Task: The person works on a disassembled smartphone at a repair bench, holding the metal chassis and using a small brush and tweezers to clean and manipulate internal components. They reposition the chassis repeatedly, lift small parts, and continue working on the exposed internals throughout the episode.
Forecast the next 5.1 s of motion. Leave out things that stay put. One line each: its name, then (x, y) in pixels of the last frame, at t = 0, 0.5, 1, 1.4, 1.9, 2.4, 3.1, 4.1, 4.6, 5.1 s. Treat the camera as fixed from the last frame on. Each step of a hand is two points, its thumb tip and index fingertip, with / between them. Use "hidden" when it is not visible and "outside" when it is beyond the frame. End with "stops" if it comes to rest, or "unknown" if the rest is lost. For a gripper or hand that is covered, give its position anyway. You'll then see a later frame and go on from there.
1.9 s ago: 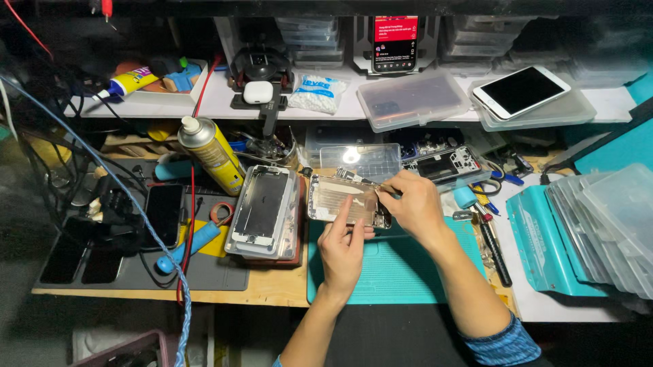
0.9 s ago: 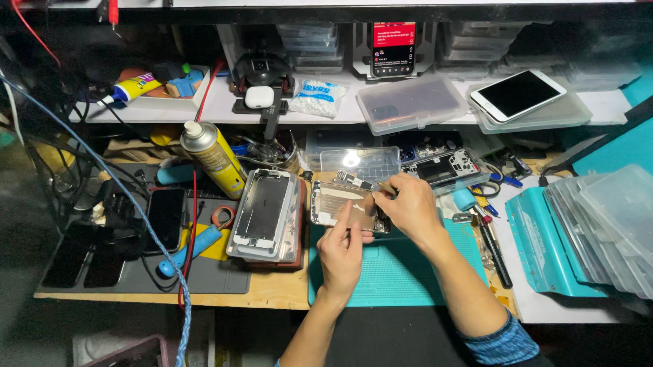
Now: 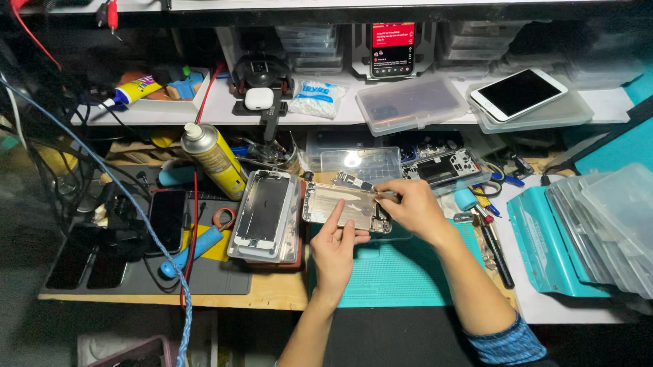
metal smartphone chassis: (346, 208) (350, 205) (358, 201) (359, 213) (307, 204) (310, 210) (320, 225) (362, 236) stops
slim gold precision screwdriver: (388, 195) (399, 189) (405, 181) (393, 183) (369, 210) (361, 217) (392, 194) (391, 196) (399, 192) (385, 205)
left hand: (352, 224)/(343, 200) (361, 222)/(342, 192) (346, 211)/(345, 200) (368, 245)/(339, 186) (327, 220)/(289, 182) (305, 201)/(300, 193) (299, 204)/(302, 199) (355, 211)/(354, 208) (357, 212)/(356, 211) (358, 215)/(357, 212)
right hand: (380, 200)/(378, 189) (382, 188)/(377, 188) (389, 186)/(383, 183) (380, 189)/(372, 186) (365, 222)/(379, 216) (359, 232)/(365, 222) (379, 201)/(388, 205) (379, 205)/(381, 210) (384, 196)/(384, 193) (376, 214)/(377, 212)

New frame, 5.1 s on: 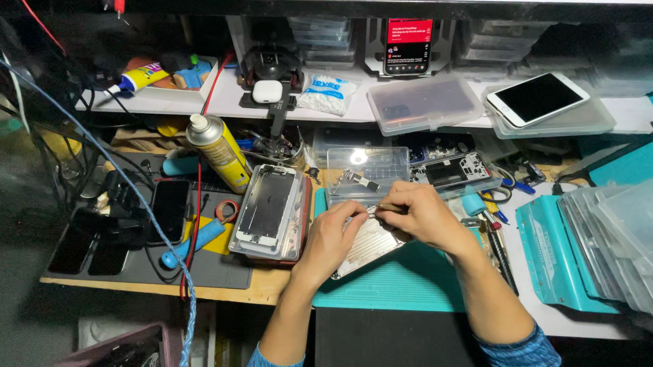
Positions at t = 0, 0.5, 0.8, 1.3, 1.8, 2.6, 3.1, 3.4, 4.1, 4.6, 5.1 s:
slim gold precision screwdriver: (391, 207) (390, 211) (388, 213) (387, 213) (403, 203) (400, 208) stops
left hand: (363, 216)/(361, 212) (362, 224)/(357, 211) (361, 224)/(357, 214) (363, 219)/(355, 216) stops
right hand: (381, 215)/(382, 213) (387, 219)/(383, 212) (386, 220)/(382, 212) (386, 219)/(384, 215) (394, 209)/(392, 200) (389, 215)/(388, 202) (385, 212)/(386, 205) (384, 214)/(384, 204) stops

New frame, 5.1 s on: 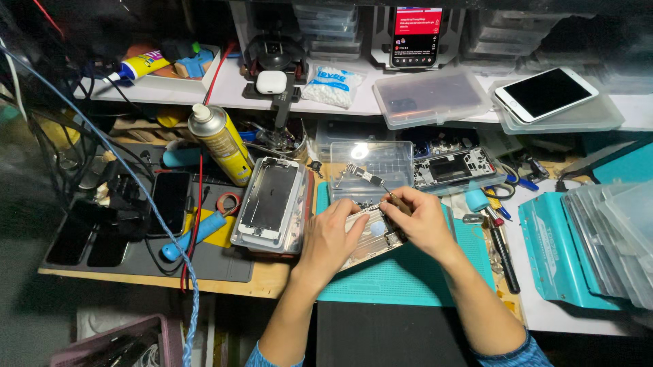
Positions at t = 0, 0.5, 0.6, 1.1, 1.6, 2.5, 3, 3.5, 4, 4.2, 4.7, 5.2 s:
metal smartphone chassis: (365, 236) (365, 236) (366, 236) (365, 237) (365, 236) (366, 237) (331, 221) (327, 225) (333, 225) (331, 214) (323, 201) (315, 197)
slim gold precision screwdriver: (399, 204) (398, 205) (399, 206) (401, 207) (400, 205) (399, 204) (426, 190) (425, 194) (430, 194) (418, 194) (386, 192) (375, 194)
left hand: (366, 215)/(354, 212) (375, 208)/(362, 205) (375, 210)/(361, 208) (374, 210)/(358, 208) (373, 210)/(358, 210) (374, 211)/(363, 198) (322, 188)/(314, 172) (316, 191)/(309, 175) (326, 193)/(319, 175) (324, 203)/(313, 171) (313, 200)/(308, 183) (301, 197)/(305, 189)
right hand: (384, 206)/(385, 203) (384, 207)/(384, 205) (385, 210)/(383, 205) (386, 211)/(383, 200) (386, 207)/(382, 202) (385, 206)/(383, 201) (415, 193)/(409, 181) (411, 196)/(413, 186) (413, 194)/(415, 186) (403, 197)/(405, 189) (375, 195)/(376, 188) (365, 199)/(366, 192)

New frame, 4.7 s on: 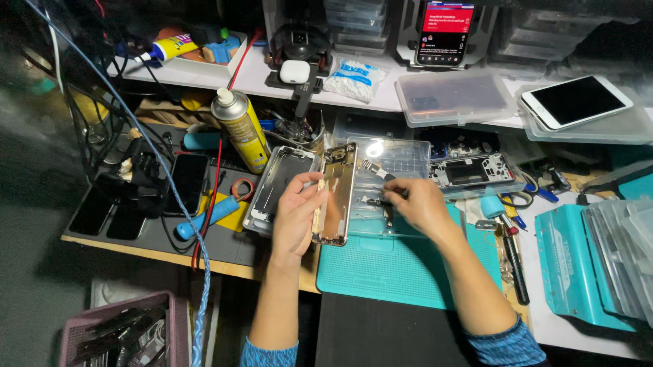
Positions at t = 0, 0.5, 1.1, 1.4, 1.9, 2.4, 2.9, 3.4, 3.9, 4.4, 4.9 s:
metal smartphone chassis: (335, 195) (327, 189) (324, 187) (319, 186) (315, 186) (353, 192) (367, 196) (364, 197) (345, 191) (317, 184) (314, 186)
slim gold precision screwdriver: (398, 191) (387, 192) (374, 193) (376, 192) (385, 191) (421, 198) (413, 206) (413, 206) (422, 198) (403, 200) (377, 177)
left hand: (325, 192)/(322, 175) (313, 188)/(318, 181) (312, 193)/(318, 178) (311, 190)/(315, 178) (310, 191)/(311, 180) (358, 202)/(355, 192) (372, 208)/(371, 200) (370, 208)/(369, 201) (351, 203)/(346, 187) (312, 190)/(314, 176) (310, 193)/(312, 179)
right hand: (387, 194)/(389, 186) (377, 196)/(378, 189) (365, 197)/(366, 191) (366, 196)/(369, 189) (377, 195)/(378, 189) (406, 202)/(401, 192) (401, 212)/(396, 202) (400, 213)/(394, 203) (409, 206)/(402, 193) (389, 199)/(379, 186) (367, 182)/(365, 188)

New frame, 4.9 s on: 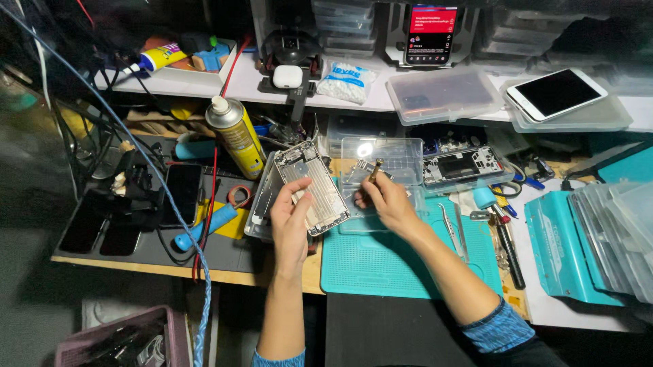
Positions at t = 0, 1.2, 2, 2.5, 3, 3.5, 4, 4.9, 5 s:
metal smartphone chassis: (311, 189) (356, 195) (334, 186) (304, 186) (308, 186) (320, 185) (351, 191) (345, 193) (344, 194)
slim gold precision screwdriver: (372, 175) (424, 171) (426, 173) (372, 174) (371, 183) (422, 174) (452, 192) (419, 183) (407, 192)
left hand: (309, 195)/(309, 182) (365, 209)/(360, 195) (338, 194)/(335, 181) (302, 191)/(301, 180) (306, 190)/(305, 178) (320, 191)/(320, 179) (347, 194)/(349, 180) (341, 195)/(344, 183) (340, 197)/(342, 185)
right hand: (363, 181)/(361, 188) (413, 175)/(408, 172) (417, 172)/(412, 174) (363, 171)/(363, 175) (360, 189)/(361, 186) (408, 177)/(408, 172) (436, 194)/(437, 189) (418, 187)/(416, 184) (399, 198)/(406, 196)

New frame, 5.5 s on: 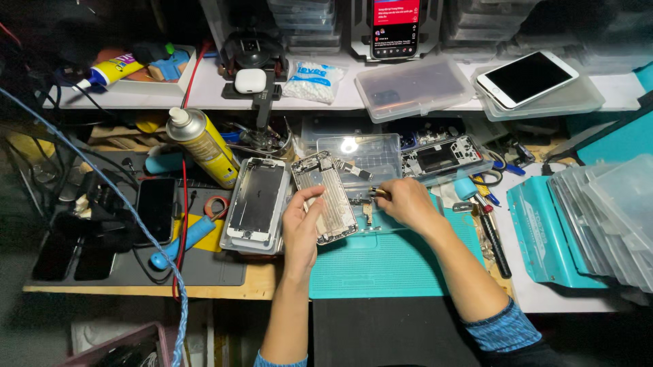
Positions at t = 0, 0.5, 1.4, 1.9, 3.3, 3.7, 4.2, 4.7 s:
metal smartphone chassis: (324, 198) (322, 199) (324, 200) (324, 200) (325, 199) (326, 200) (340, 201) (339, 201)
slim gold precision screwdriver: (383, 193) (377, 192) (384, 185) (375, 196) (380, 198) (381, 188) (374, 188) (369, 196)
left hand: (320, 200)/(323, 189) (318, 201)/(322, 189) (321, 201)/(323, 190) (319, 201)/(322, 190) (320, 201)/(322, 191) (330, 203)/(329, 190) (348, 205)/(347, 196) (347, 206)/(347, 202)
right hand: (379, 200)/(381, 194) (374, 199)/(375, 193) (382, 193)/(382, 188) (373, 203)/(377, 199) (378, 207)/(378, 201) (375, 201)/(383, 192) (366, 200)/(367, 191) (358, 207)/(360, 195)

